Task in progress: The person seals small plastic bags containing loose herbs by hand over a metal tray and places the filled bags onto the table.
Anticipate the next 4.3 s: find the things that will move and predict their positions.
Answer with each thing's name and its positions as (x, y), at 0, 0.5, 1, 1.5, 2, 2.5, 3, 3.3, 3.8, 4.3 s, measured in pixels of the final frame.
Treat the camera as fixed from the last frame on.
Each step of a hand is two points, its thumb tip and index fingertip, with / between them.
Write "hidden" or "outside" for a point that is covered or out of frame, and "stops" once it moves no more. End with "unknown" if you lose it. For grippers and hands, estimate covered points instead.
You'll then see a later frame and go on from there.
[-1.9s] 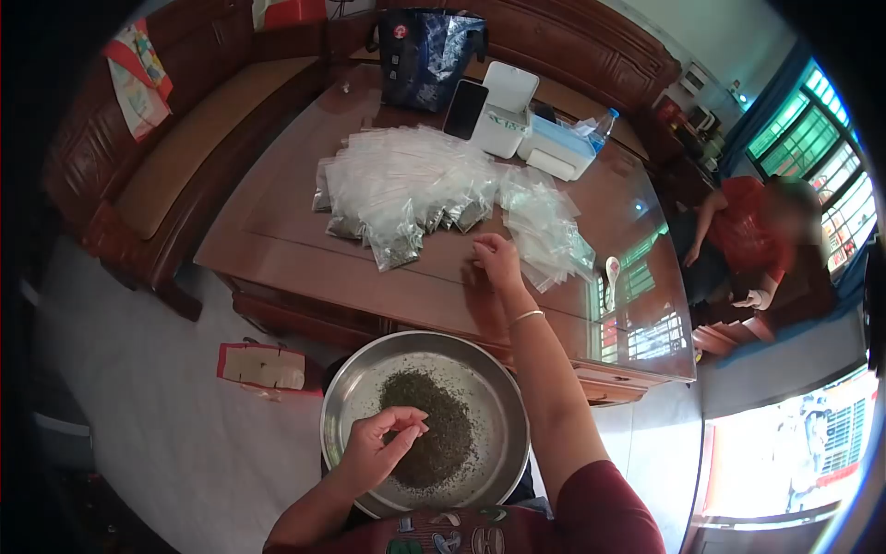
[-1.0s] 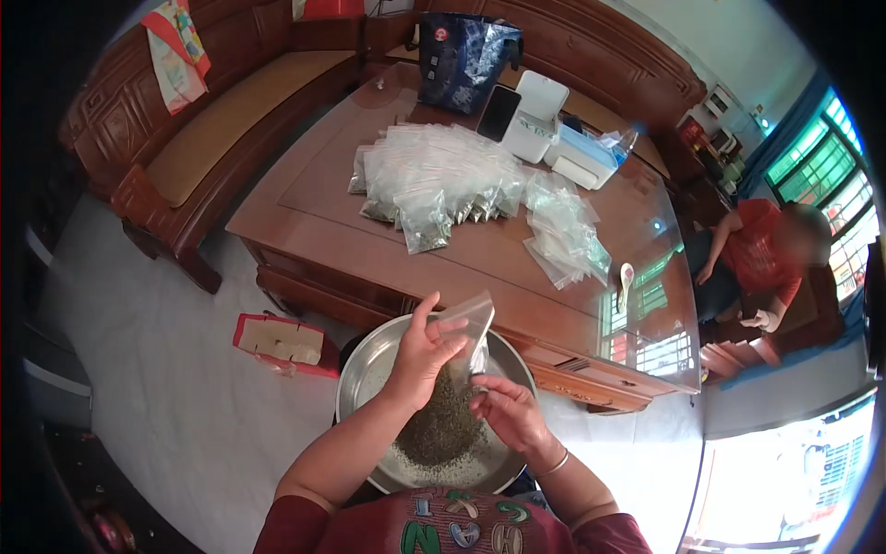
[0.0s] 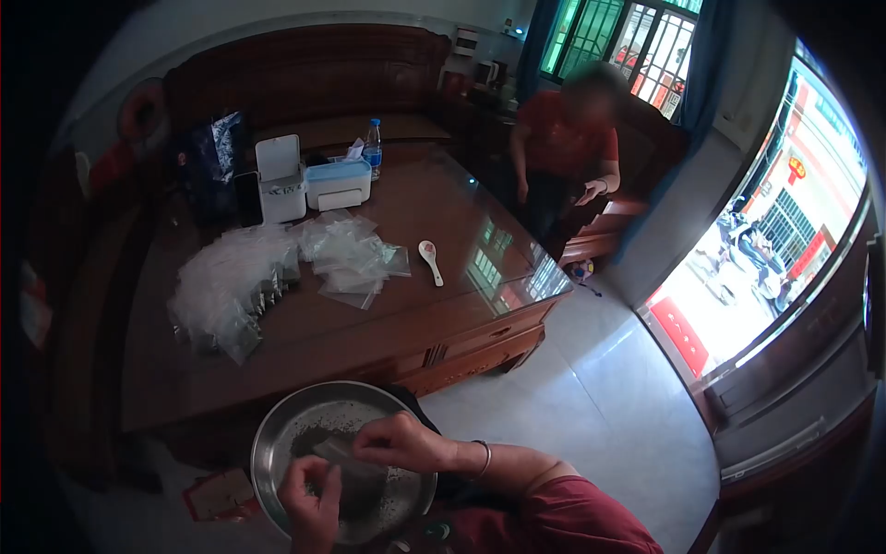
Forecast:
small clear zip bag: (346, 460) (342, 477) (337, 471) (336, 470) (334, 469) (337, 462) (339, 454) (330, 473) (323, 492) (335, 497)
left hand: (337, 480)/(330, 454) (343, 477)/(348, 479) (322, 489)/(328, 496) unknown
right hand: (365, 458)/(364, 457) (351, 483)/(351, 478) (351, 476)/(354, 475) unknown

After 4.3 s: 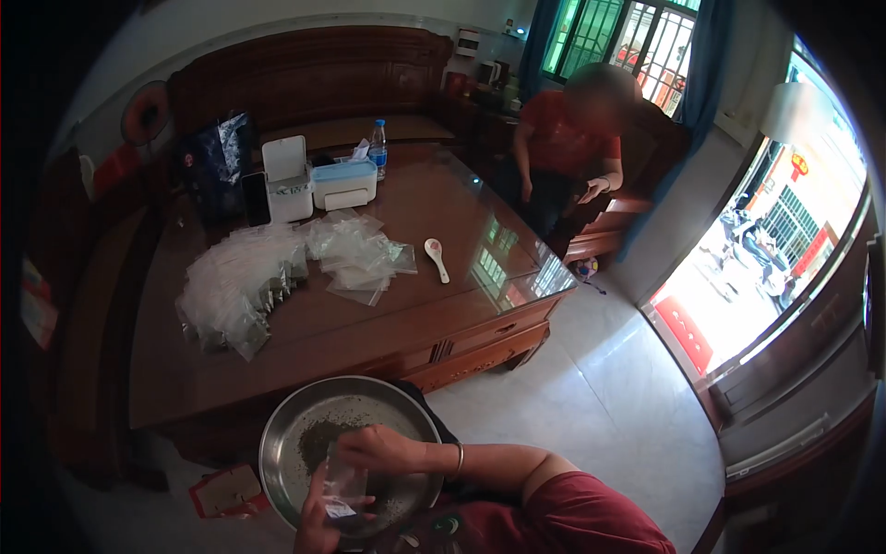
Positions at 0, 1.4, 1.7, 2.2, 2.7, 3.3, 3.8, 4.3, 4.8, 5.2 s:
small clear zip bag: (343, 488) (331, 482) (328, 481) (322, 484) (320, 472) (320, 478) (332, 479) (318, 455) (416, 303) (394, 271)
left hand: (322, 504)/(335, 461) (355, 493)/(340, 462) (354, 489)/(343, 463) (341, 486)/(335, 464) (338, 482)/(333, 460) (333, 479)/(321, 436) (309, 463)/(309, 433) (316, 447)/(314, 414) (305, 449)/(290, 419) (309, 451)/(291, 420)
right hand: (348, 456)/(354, 460) (351, 453)/(332, 434) (368, 410)/(346, 392) (396, 408)/(367, 395) (719, 309)/(717, 290) (361, 489)/(347, 478) (771, 407)/(808, 362) (350, 450)/(346, 449) (422, 310)/(419, 310) (391, 286)/(401, 287)

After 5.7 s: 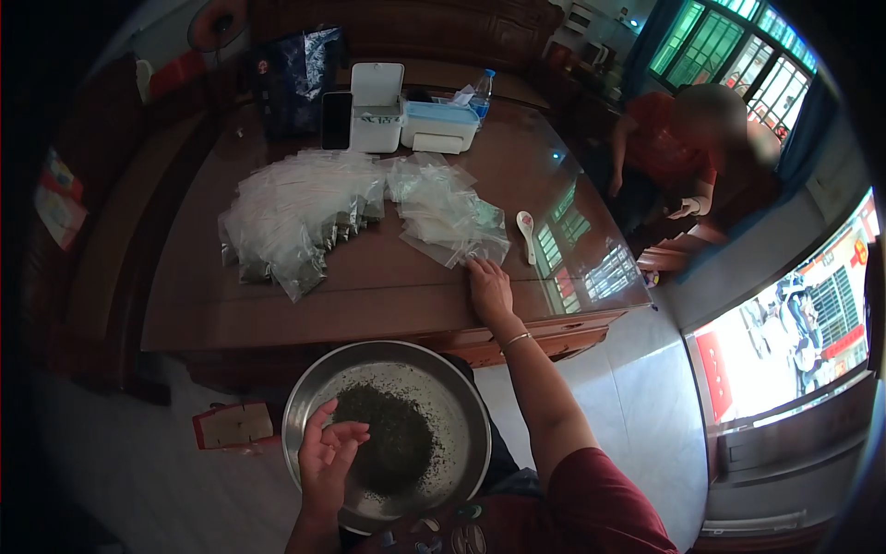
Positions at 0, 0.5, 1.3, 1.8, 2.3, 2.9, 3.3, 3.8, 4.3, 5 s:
small clear zip bag: (298, 276) (298, 276) (311, 277) (372, 388) (408, 459) (406, 482) (406, 479) (406, 472) (393, 463) (388, 467)
left hand: (353, 445)/(333, 403) (331, 434)/(314, 396) (337, 439)/(326, 407) (363, 435)/(350, 396) (374, 458)/(368, 431) (420, 487)/(415, 479) (415, 485)/(413, 477) (404, 484)/(412, 476) (402, 479)/(407, 474) (395, 473)/(396, 471)
right hand: (468, 277)/(471, 259) (450, 275)/(451, 255) (334, 285)/(339, 287) (399, 443)/(400, 438) (433, 444)/(433, 444) (411, 483)/(420, 487) (411, 482)/(424, 484) (414, 474)/(415, 482) (409, 464)/(407, 470) (402, 477)/(407, 476)

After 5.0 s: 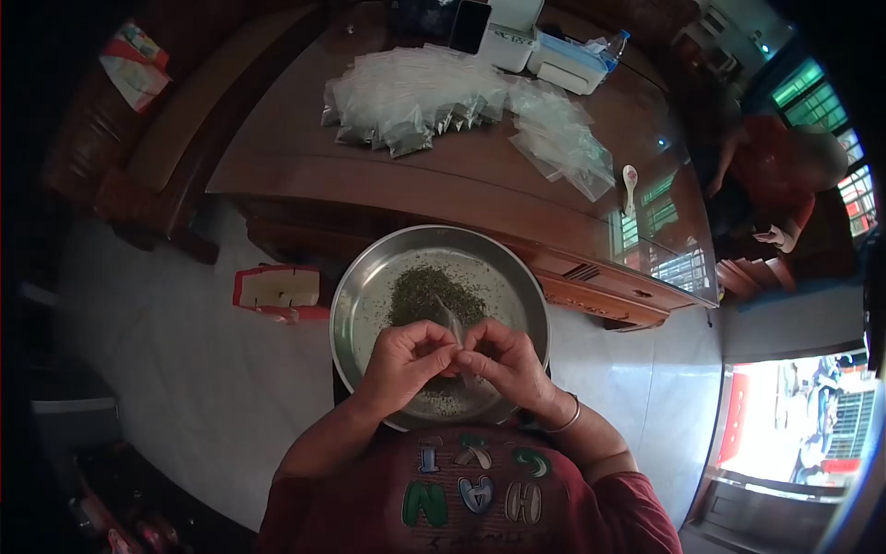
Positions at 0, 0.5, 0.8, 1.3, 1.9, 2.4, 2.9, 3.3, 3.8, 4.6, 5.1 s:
small clear zip bag: (454, 337) (459, 351) (458, 353) (463, 365) (458, 352) (462, 359) (446, 355) (440, 358) (436, 337) (429, 336) (458, 349)
left hand: (453, 351)/(454, 351) (451, 355)/(455, 353) (453, 361)/(458, 354) (448, 361)/(453, 358) (453, 364)/(452, 360) (441, 364)/(441, 362) (440, 359)/(438, 360) (422, 348)/(423, 340) (415, 386)/(418, 327) (434, 355)/(435, 317) (456, 366)/(471, 332)
right hand: (461, 357)/(465, 358) (464, 350)/(466, 354) (473, 359)/(473, 361) (470, 352)/(468, 362) (467, 350)/(465, 355) (479, 357)/(480, 352) (471, 375)/(468, 368) (470, 379)/(457, 371) (470, 321)/(458, 329) (454, 358)/(453, 335) (457, 373)/(453, 340)

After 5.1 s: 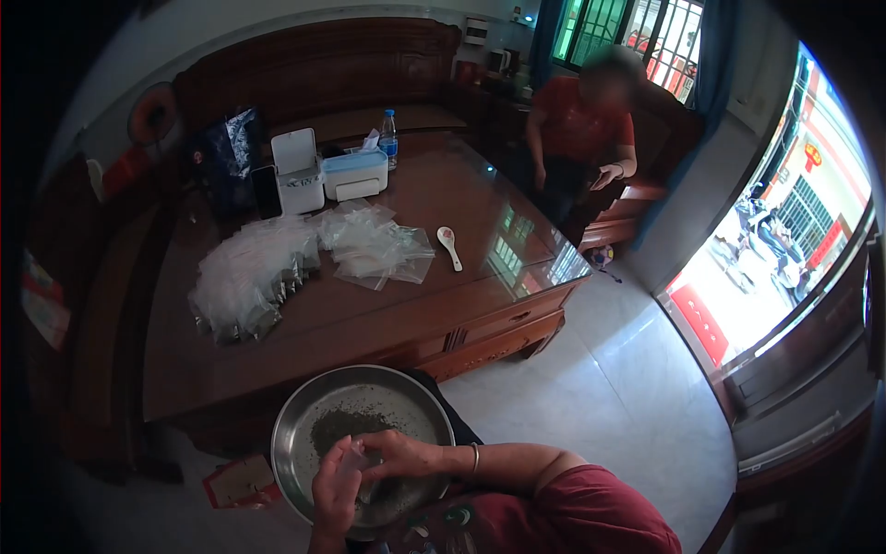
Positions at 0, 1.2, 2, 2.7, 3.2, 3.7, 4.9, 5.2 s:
small clear zip bag: (354, 461) (355, 468) (352, 481) (349, 464) (355, 451) (369, 465) (345, 470) (346, 473)
left hand: (356, 473)/(352, 446) (323, 463)/(331, 458) (322, 465)/(328, 460) (310, 436)/(318, 430) (318, 426)/(327, 423) (324, 439)/(333, 436) (297, 442)/(305, 439) (297, 445)/(306, 441)
right hand: (366, 477)/(352, 456) (362, 461)/(358, 453) (362, 474)/(360, 466) (372, 361)/(344, 368) (369, 422)/(353, 423) (370, 468)/(365, 469) (346, 327)/(321, 271) (405, 349)/(368, 312)

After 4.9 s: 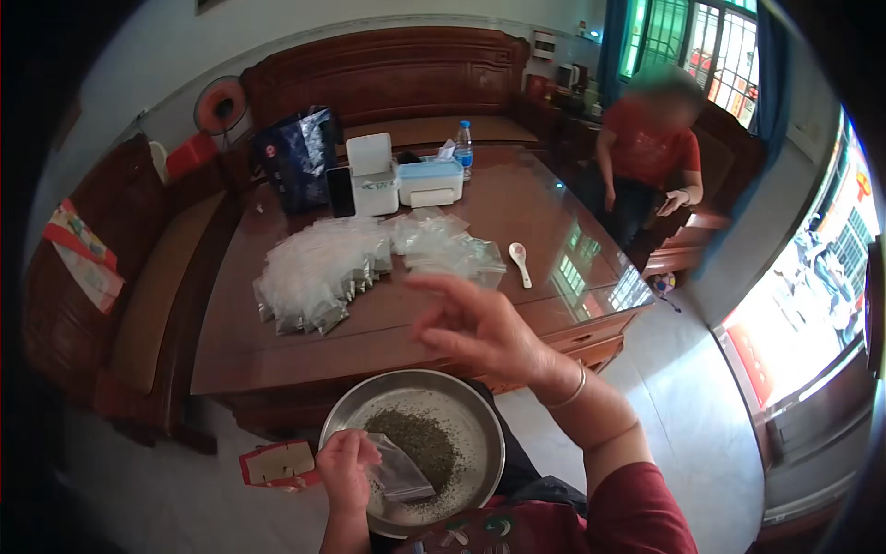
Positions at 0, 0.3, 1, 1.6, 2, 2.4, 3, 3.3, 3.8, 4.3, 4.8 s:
small clear zip bag: (397, 470) (397, 472) (409, 453) (429, 446) (427, 478) (428, 478) (427, 480) (419, 472) (455, 362) (494, 304) (525, 308)
left hand: (354, 437)/(363, 435) (353, 439)/(363, 437) (372, 419)/(381, 417) (412, 452)/(405, 421) (418, 478)/(413, 454) (413, 471)/(412, 457) (400, 468)/(405, 461) (389, 462)/(393, 457) (315, 449)/(310, 436) (300, 458)/(293, 448) (309, 455)/(302, 444)
right hand: (430, 336)/(410, 280) (490, 364)/(458, 326) (426, 425)/(421, 422) (436, 427)/(429, 426) (426, 455)/(425, 460) (426, 456)/(428, 463) (423, 461)/(420, 464) (425, 464)/(416, 462) (478, 375)/(484, 350) (509, 307)/(523, 291) (535, 313)/(538, 304)

